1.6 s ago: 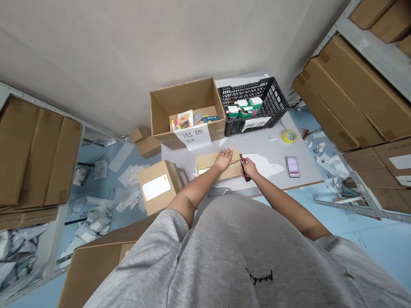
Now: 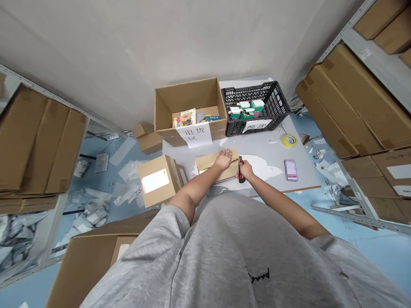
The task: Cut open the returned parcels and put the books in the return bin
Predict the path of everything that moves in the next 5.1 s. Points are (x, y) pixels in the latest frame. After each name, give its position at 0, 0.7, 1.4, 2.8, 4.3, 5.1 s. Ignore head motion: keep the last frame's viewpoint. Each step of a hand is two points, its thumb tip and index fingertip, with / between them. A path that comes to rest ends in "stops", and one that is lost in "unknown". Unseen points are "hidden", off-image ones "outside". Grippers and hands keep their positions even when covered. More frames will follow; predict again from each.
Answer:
red and black utility knife: (241, 169) (239, 171) (241, 170) (241, 169) (251, 168) (250, 171)

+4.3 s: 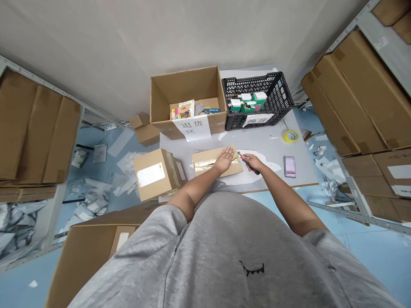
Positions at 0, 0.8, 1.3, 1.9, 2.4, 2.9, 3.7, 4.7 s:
red and black utility knife: (249, 164) (248, 168) (252, 164) (245, 158) (244, 158) (244, 157) (248, 168) (249, 172)
left hand: (234, 159)/(235, 152) (233, 158)/(235, 151) (236, 165)/(234, 153) (235, 162)/(232, 159) (222, 146)/(222, 154) (235, 163)/(232, 160) stops
right hand: (242, 157)/(242, 161) (240, 161)/(241, 165) (244, 157)/(246, 162) (235, 157)/(241, 156) (235, 156)/(241, 157) (234, 156)/(241, 155) (244, 164)/(242, 159) (246, 167)/(244, 164)

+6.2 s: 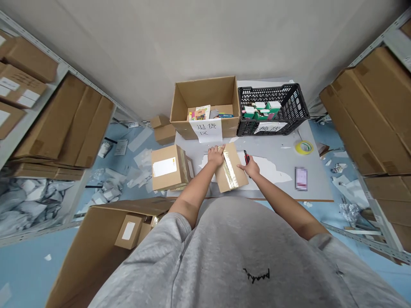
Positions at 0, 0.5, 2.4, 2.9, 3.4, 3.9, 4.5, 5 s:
small taped cardboard parcel: (230, 167) (227, 158) stops
red and black utility knife: (247, 161) (256, 158) (245, 160) (245, 160) (248, 161) (253, 156) (252, 156) (257, 166)
left hand: (223, 154)/(224, 145) (211, 163)/(203, 153) (240, 152)/(235, 144) (240, 151)/(234, 144) (239, 151)/(234, 143) (238, 157)/(239, 145) (248, 166)/(242, 155) (249, 161)/(241, 157)
right hand: (238, 166)/(246, 159) (246, 161)/(256, 157) (246, 153)/(243, 157) (246, 153)/(243, 157) (247, 153)/(246, 158) (243, 154)/(250, 154) (247, 149)/(248, 152) (252, 162)/(251, 155)

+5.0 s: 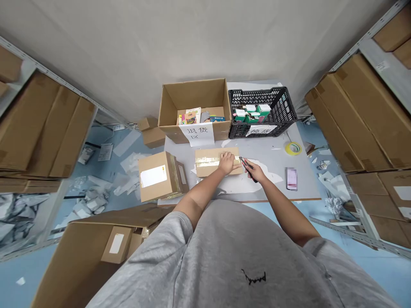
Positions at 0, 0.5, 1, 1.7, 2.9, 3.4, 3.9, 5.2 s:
left hand: (241, 164)/(234, 160) (241, 164)/(235, 161) (240, 164)/(235, 162) (240, 165)/(236, 163) (229, 163)/(227, 153) (210, 160)/(203, 152) (204, 158)/(197, 160) (197, 156)/(197, 158)
right hand: (245, 166)/(244, 159) (245, 167)/(243, 160) (245, 168)/(243, 161) (244, 168)/(243, 162) (251, 169)/(252, 162) (241, 168)/(246, 161) (237, 154)/(233, 158) (235, 165)/(238, 156)

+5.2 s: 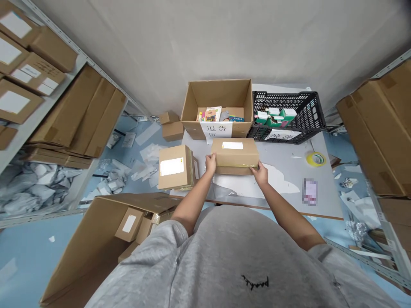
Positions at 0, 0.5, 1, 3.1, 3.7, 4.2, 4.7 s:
small taped cardboard parcel: (235, 156) (236, 159) (235, 157) (236, 167) (236, 169) (235, 169) hidden
red and black utility knife: hidden hidden hidden hidden (259, 170) (248, 162) (224, 165)
left hand: (214, 153)/(213, 155) (216, 165)/(217, 165) (214, 162)/(216, 163) (219, 162)/(213, 164) (224, 171)/(210, 166) (224, 171)/(213, 168) unknown
right hand: (251, 167)/(255, 158) (252, 169)/(251, 168) (257, 162)/(252, 167) unknown

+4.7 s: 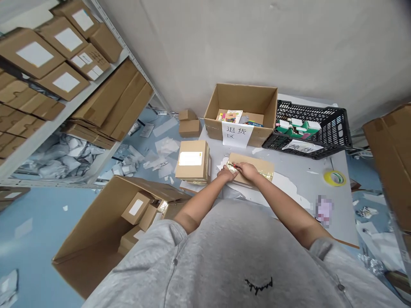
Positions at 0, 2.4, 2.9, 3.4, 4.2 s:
red and black utility knife: (238, 167) (237, 165) (238, 166) (249, 169) (285, 185)
right hand: (236, 168)/(232, 164) (236, 168)/(233, 163) (236, 169)/(235, 164) (249, 172)/(245, 168) (280, 179)/(280, 176)

